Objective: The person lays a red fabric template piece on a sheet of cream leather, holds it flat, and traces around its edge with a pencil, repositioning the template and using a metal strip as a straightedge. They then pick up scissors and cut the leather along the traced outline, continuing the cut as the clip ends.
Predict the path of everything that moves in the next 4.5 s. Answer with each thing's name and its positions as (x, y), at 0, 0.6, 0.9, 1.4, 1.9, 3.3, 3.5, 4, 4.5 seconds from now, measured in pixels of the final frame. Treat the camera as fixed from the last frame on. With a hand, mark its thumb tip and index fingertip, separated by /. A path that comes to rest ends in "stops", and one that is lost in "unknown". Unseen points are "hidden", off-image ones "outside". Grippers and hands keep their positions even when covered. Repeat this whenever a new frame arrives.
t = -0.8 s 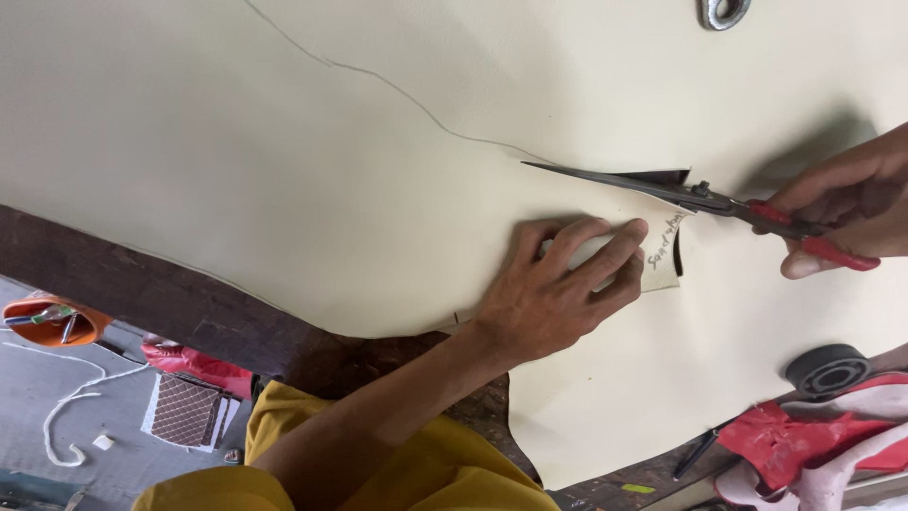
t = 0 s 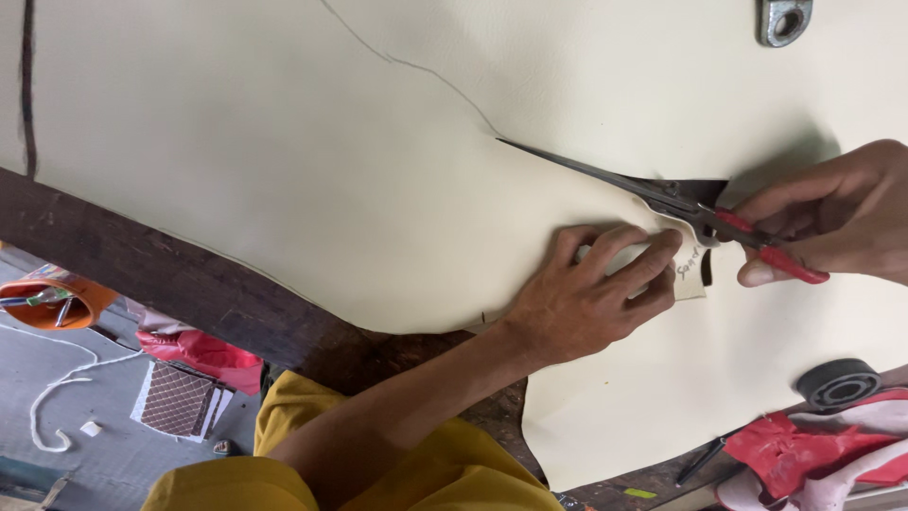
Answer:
red-handled scissors: (672, 204) (641, 192) (620, 194) (592, 181) (560, 166) (484, 137) (471, 128) (445, 103) (423, 73)
left hand: (647, 286)/(652, 283) (646, 290)/(649, 283) (648, 294)/(643, 287) (643, 291)/(635, 288) (638, 294)/(627, 289) (356, 194)/(306, 101) (352, 190)/(303, 96) (342, 183)/(298, 85) (332, 180)/(288, 82)
right hand: (747, 266)/(733, 231) (713, 264)/(704, 227) (691, 262)/(681, 223) (660, 250)/(653, 220) (622, 240)/(623, 211) (512, 233)/(536, 216) (497, 224)/(520, 205) (478, 207)/(489, 180) (449, 168)/(464, 142)

